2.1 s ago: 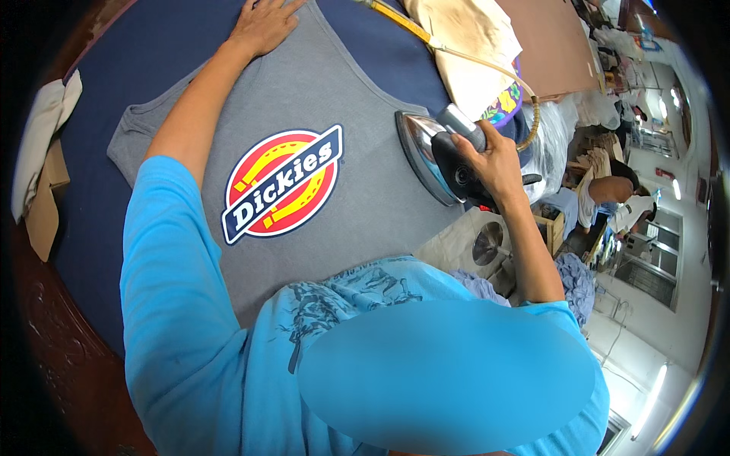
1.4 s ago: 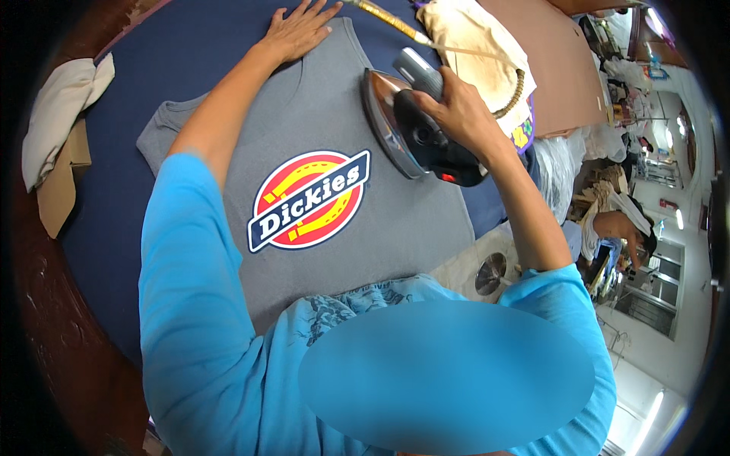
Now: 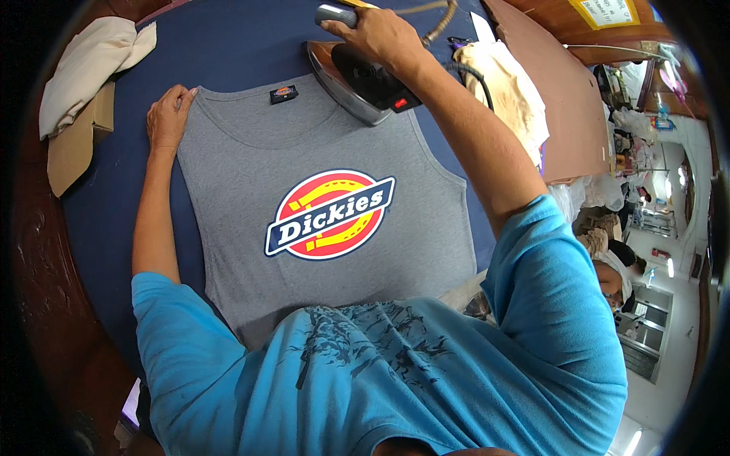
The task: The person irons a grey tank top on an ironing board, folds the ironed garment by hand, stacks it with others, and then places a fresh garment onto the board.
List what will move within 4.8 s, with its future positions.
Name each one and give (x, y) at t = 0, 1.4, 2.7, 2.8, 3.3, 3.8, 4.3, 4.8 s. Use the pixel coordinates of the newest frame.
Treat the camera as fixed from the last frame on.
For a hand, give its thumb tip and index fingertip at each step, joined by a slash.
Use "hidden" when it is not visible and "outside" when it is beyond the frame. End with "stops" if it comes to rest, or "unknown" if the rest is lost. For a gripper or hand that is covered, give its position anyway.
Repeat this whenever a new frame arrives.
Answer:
black and steel steam iron: (363, 73) (402, 64) (247, 126) (232, 141) (205, 116) (213, 207) (225, 300) (195, 260)
left hand: (194, 88)/(183, 99) (199, 86)/(181, 100) (209, 75)/(198, 82) (208, 75)/(198, 82) (170, 275)/(182, 284) (208, 283)/(206, 288) (265, 330)/(253, 327) (231, 353)/(213, 359)
right hand: (330, 28)/(358, 22) (393, 20)/(405, 21) (214, 110)/(225, 73) (195, 145)/(208, 108) (147, 116)/(166, 82) (188, 229)/(171, 190) (230, 324)/(199, 297) (146, 292)/(139, 234)

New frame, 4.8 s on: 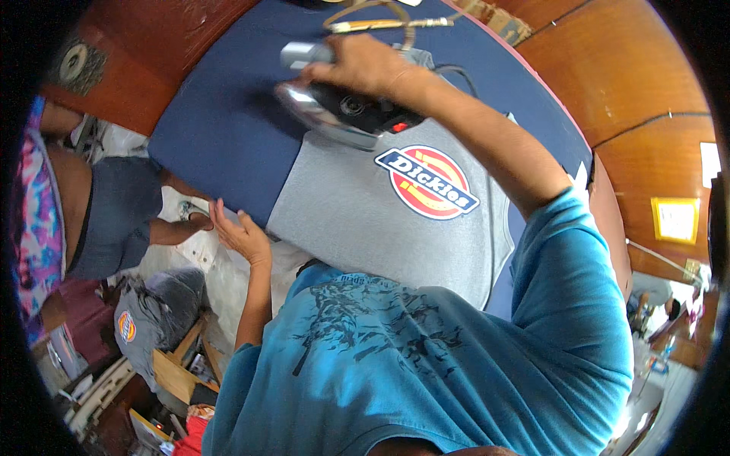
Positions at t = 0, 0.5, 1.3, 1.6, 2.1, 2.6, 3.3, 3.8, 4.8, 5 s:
black and steel steam iron: (348, 105) (418, 91) (428, 53) (486, 110) (496, 132) (458, 88) (481, 141) (459, 132) (494, 119) (462, 91)
left hand: (241, 210)/(223, 197) (346, 151)/(346, 124) (346, 151)/(344, 125) (380, 66)/(379, 47) (413, 50)/(401, 48) (412, 50)/(403, 47) (410, 49)/(397, 45) stops
right hand: (307, 73)/(333, 56) (412, 48)/(429, 52) (431, 11)/(439, 1) (488, 70)/(499, 75) (500, 98)/(511, 105) (453, 58)/(467, 65) (478, 130)/(489, 119) (449, 124)/(462, 112) (496, 90)/(506, 91) (465, 65)/(475, 66)

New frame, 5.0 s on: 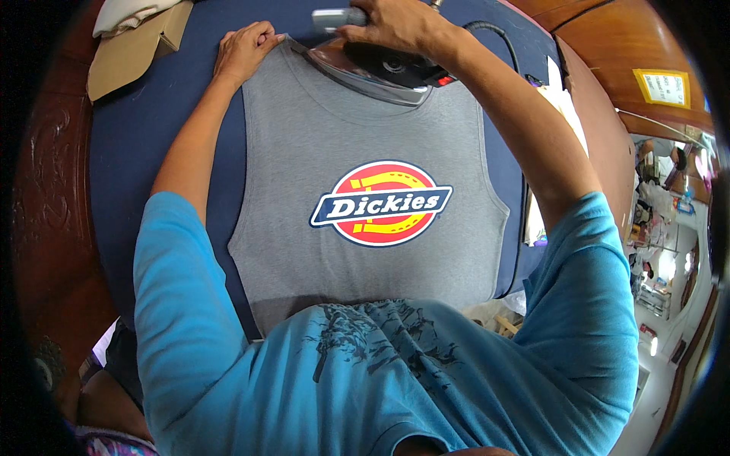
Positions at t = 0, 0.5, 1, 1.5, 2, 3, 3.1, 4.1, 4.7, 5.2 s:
black and steel steam iron: (374, 63) (479, 83) (487, 89) (504, 218) (510, 262) (364, 338) (354, 339) (521, 283) (572, 219) (574, 207)
grey Dickies tank top: (374, 203) (374, 203) (374, 203) (374, 203) (374, 203) (364, 197) (365, 197) (352, 181) (361, 196) (367, 213)
left hand: (281, 35)/(264, 41) (283, 34)/(266, 40) (296, 30)/(282, 24) (456, 90)/(461, 66) (439, 110)/(446, 81) (254, 316)/(267, 324) (253, 315)/(266, 324) (234, 309)/(234, 296) (234, 305)/(219, 301) (237, 297)/(222, 295)
right hand: (361, 28)/(376, 17) (464, 39)/(479, 34) (483, 42)/(492, 48) (507, 191)/(521, 187) (521, 237)/(530, 230) (329, 325)/(333, 294) (321, 332)/(325, 301) (519, 256)/(520, 235) (579, 176)/(578, 165) (469, 251)/(484, 227)

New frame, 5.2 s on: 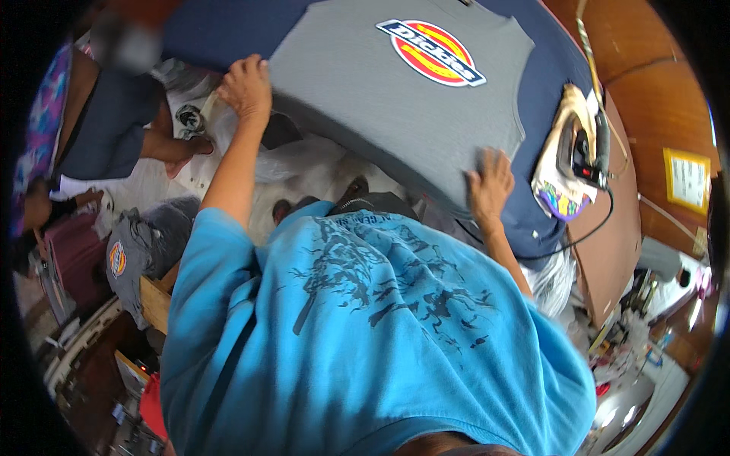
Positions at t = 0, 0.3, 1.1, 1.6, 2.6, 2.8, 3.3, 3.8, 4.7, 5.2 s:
grey Dickies tank top: (405, 91) (417, 92) (81, 204) (126, 250) (103, 261) (86, 251) (67, 188) hidden hidden hidden
left hand: (264, 65)/(255, 57) (306, 40)/(298, 40) unknown
right hand: (477, 168)/(499, 148) (512, 152)/(519, 155) unknown

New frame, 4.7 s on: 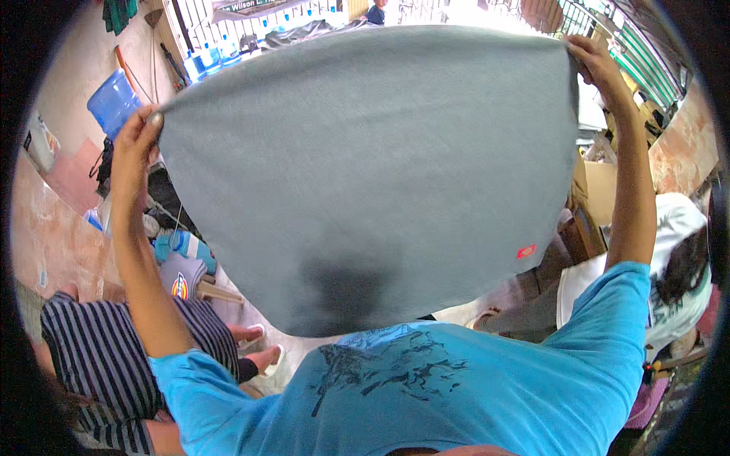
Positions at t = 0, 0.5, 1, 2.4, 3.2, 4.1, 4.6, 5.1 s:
grey Dickies tank top: (371, 171) outside (372, 91) (372, 91) hidden hidden hidden hidden
left hand: (156, 115)/(162, 109) (172, 20)/(174, 14) (265, 87)/(266, 84) unknown
right hand: (570, 41)/(564, 37) (537, 8)/outside (480, 59)/(476, 56) (484, 348)/(495, 341) (234, 447)/(234, 454) outside outside outside

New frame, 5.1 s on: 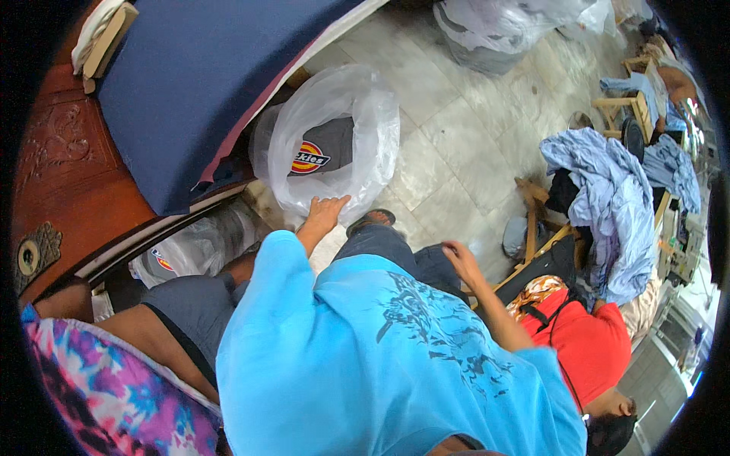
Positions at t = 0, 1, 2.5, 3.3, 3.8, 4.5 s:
grey Dickies tank top: (319, 150) (335, 157) (327, 135) outside outside outside
clear plastic bag: (326, 146) (349, 150) (339, 119) stops
left hand: (333, 210)/(348, 197) (338, 138)/(333, 126) (337, 152)/(327, 137) (205, 40)/(189, 63) outside outside
right hand: (445, 251)/(446, 243) (390, 195)/(392, 196) (476, 163)/(471, 158) outside outside unknown

